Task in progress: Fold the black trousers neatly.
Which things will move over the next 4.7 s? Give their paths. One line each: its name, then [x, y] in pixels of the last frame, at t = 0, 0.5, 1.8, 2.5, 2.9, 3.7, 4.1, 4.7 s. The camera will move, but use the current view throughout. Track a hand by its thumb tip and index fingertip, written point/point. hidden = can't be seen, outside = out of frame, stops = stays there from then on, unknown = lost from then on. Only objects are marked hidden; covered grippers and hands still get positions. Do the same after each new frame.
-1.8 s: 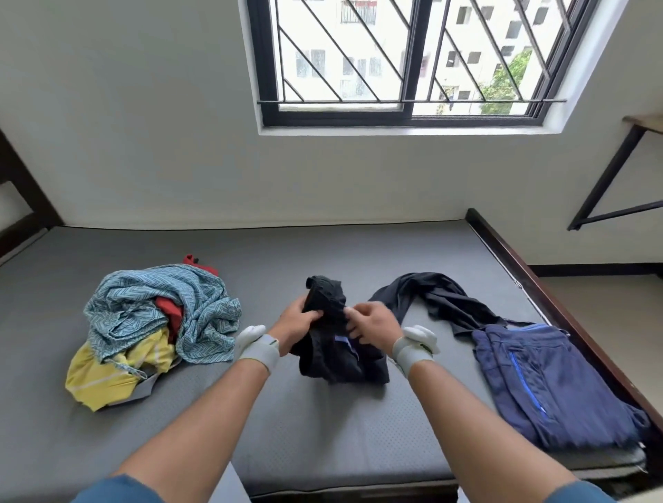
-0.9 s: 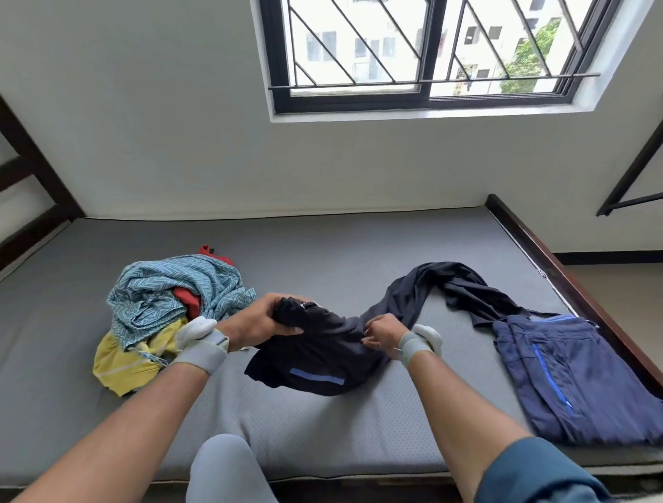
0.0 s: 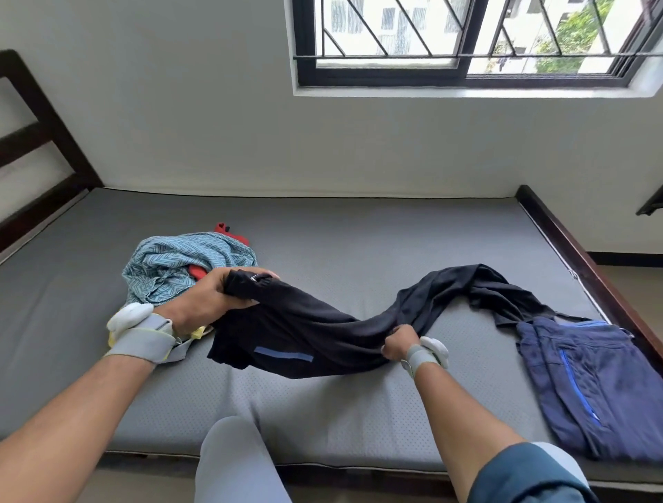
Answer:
black trousers: [357, 340] [343, 327] [361, 311] [352, 309] [370, 310] [418, 221] [381, 326] [365, 317]
pile of teal, yellow and red clothes: [184, 272] [184, 272] [184, 272] [184, 272] [184, 272] [184, 272] [184, 272] [135, 262]
left hand: [262, 303]/[276, 284] [245, 300]/[254, 283] [271, 356]/[258, 348] [267, 346]/[266, 352] [252, 322]/[257, 321] [297, 228]/[305, 227] [279, 344]/[275, 349] [241, 312]/[237, 297]
right hand: [387, 345]/[388, 342] [337, 318]/[350, 328] [371, 331]/[371, 330] [362, 280]/[365, 293] [386, 290]/[392, 297] [455, 209]/[460, 214] [387, 363]/[403, 355] [286, 359]/[300, 326]

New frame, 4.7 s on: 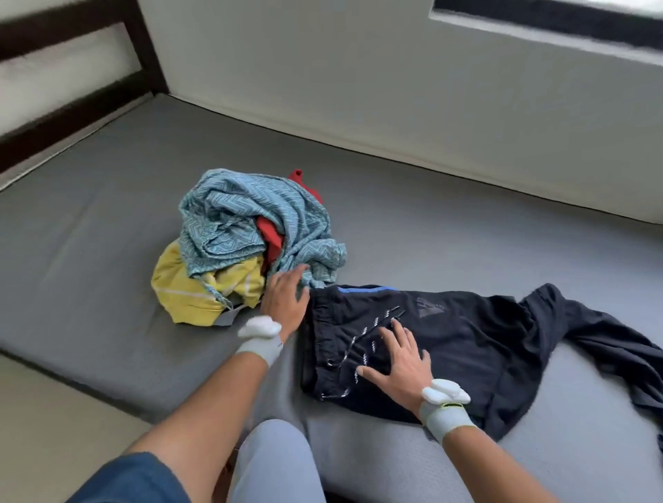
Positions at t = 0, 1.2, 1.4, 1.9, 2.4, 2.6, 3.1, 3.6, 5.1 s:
black trousers: [471, 347] [455, 345] [461, 354] [383, 346] [387, 348] [391, 350] [379, 347] [361, 350] [401, 386]
pile of teal, yellow and red clothes: [249, 244] [226, 207] stops
left hand: [307, 290]/[305, 269] [353, 346]/[320, 303] [320, 346]/[312, 304] [368, 331]/[358, 302] [461, 396]/[471, 380] [465, 413]/[481, 405] [448, 392]/[456, 385] [497, 346]/[470, 350] [449, 364]/[464, 355]
right hand: [355, 368]/[375, 327] [460, 352]/[472, 338] [493, 380]/[505, 374] [446, 355]/[459, 362] [482, 366]/[488, 382] [479, 363]/[495, 374] [547, 300]/[543, 308] [466, 371]/[470, 364] [466, 313]/[480, 299]

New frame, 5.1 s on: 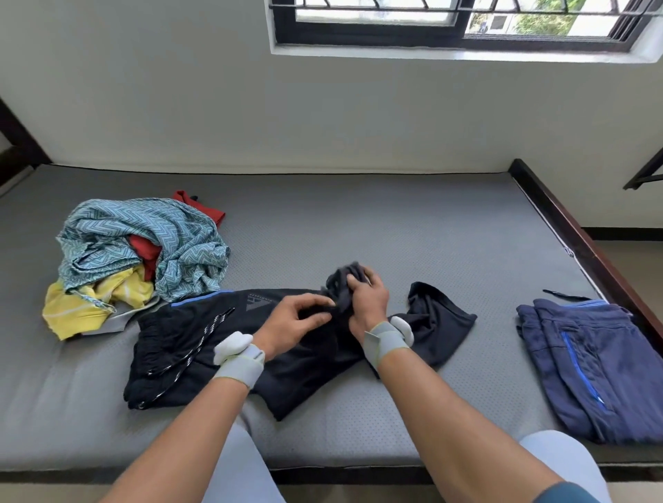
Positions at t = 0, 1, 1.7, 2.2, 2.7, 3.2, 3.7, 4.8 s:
black trousers: [300, 353] [283, 334] [394, 331] [441, 285] [357, 313] [309, 329] [295, 332] [271, 342]
left hand: [329, 322]/[336, 311] [394, 333]/[388, 314] [466, 261]/[459, 262] [514, 215]/[501, 210] [451, 318]/[448, 311] [243, 320]/[226, 309] [166, 359]/[145, 359] [341, 358]/[341, 355]
right hand: [341, 280]/[348, 266] [439, 329]/[444, 307] [487, 301]/[483, 292] [500, 288]/[507, 282] [453, 295]/[459, 290] [314, 348]/[314, 312] [230, 391]/[227, 349] [408, 336]/[398, 333]

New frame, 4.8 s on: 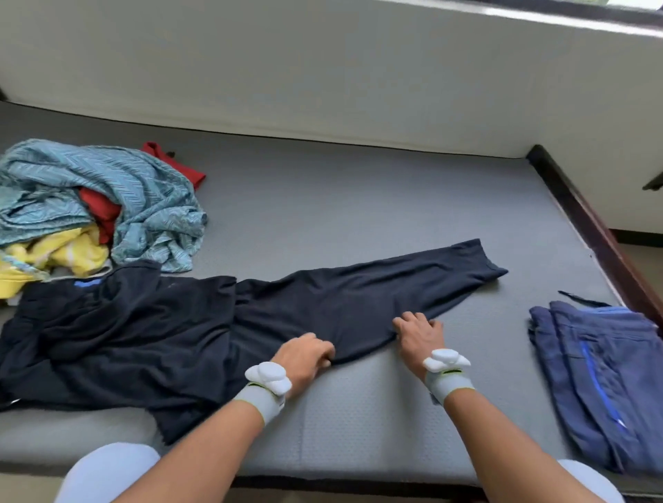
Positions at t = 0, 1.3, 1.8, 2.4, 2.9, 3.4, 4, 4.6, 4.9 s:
black trousers: [249, 327] [249, 326] [234, 322] [311, 304] [366, 318] [363, 311] [418, 307] [414, 302] [420, 301]
left hand: [329, 352]/[330, 348] [194, 299]/[186, 280] [316, 329]/[298, 289] [409, 291]/[404, 275] [421, 262]/[416, 264] [404, 288]/[402, 282] [493, 266]/[475, 273] [470, 238]/[470, 237] [477, 252]/[460, 247]
right hand: [407, 332]/[397, 327] [186, 309]/[189, 283] [446, 280]/[480, 286] [449, 302]/[464, 295] [471, 305]/[485, 304] [483, 281]/[492, 277] [501, 274]/[526, 274] [480, 283]/[490, 278] [484, 281]/[494, 275]

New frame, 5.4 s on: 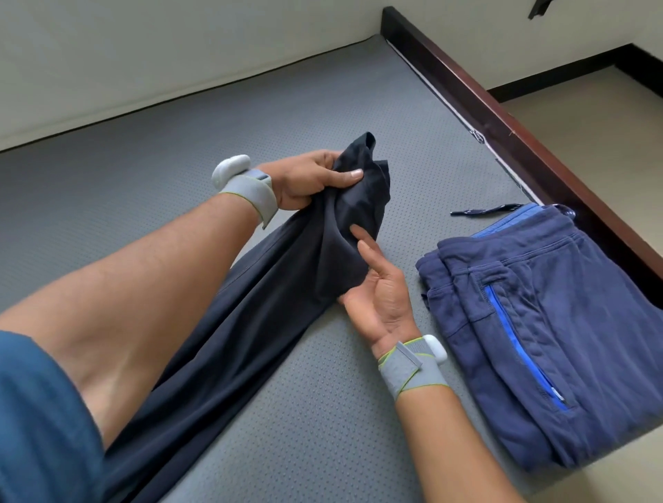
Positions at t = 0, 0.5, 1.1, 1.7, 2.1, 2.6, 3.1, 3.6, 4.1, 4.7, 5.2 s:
black trousers: [254, 327] [253, 327] [286, 339] [98, 443] [60, 467] [77, 449] [19, 502] outside outside outside outside
left hand: [361, 178]/[368, 185] [376, 174]/[384, 185] [347, 224]/[332, 190] [190, 429]/[156, 370] outside [52, 367]/[49, 362] outside outside outside outside outside
right hand: [350, 245]/[345, 226] [351, 249]/[354, 232] [379, 251]/[404, 227] [213, 396]/[208, 341] [122, 473]/[120, 442] outside outside outside outside outside outside

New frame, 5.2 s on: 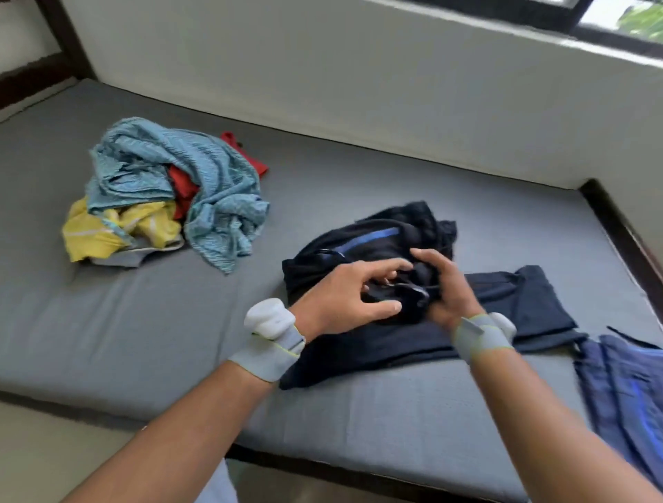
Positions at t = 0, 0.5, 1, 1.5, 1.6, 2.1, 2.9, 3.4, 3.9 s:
black trousers: [383, 301] [407, 320] [314, 323] [315, 325] [320, 322] [360, 327] [339, 324] [330, 319] [342, 309]
left hand: [394, 307]/[400, 272] [346, 313]/[325, 318] [200, 309]/[184, 305] [346, 340]/[328, 296] [355, 337]/[335, 291] [368, 350]/[352, 307] [245, 289]/[235, 286] [357, 334]/[351, 362] [347, 313]/[344, 336]
right hand: [409, 256]/[387, 257] [416, 328]/[430, 295] [325, 324]/[330, 308] [353, 313]/[364, 312] [370, 305]/[375, 296] [411, 319]/[429, 291] [352, 298]/[360, 260] [344, 290]/[350, 283] [362, 274]/[363, 259]

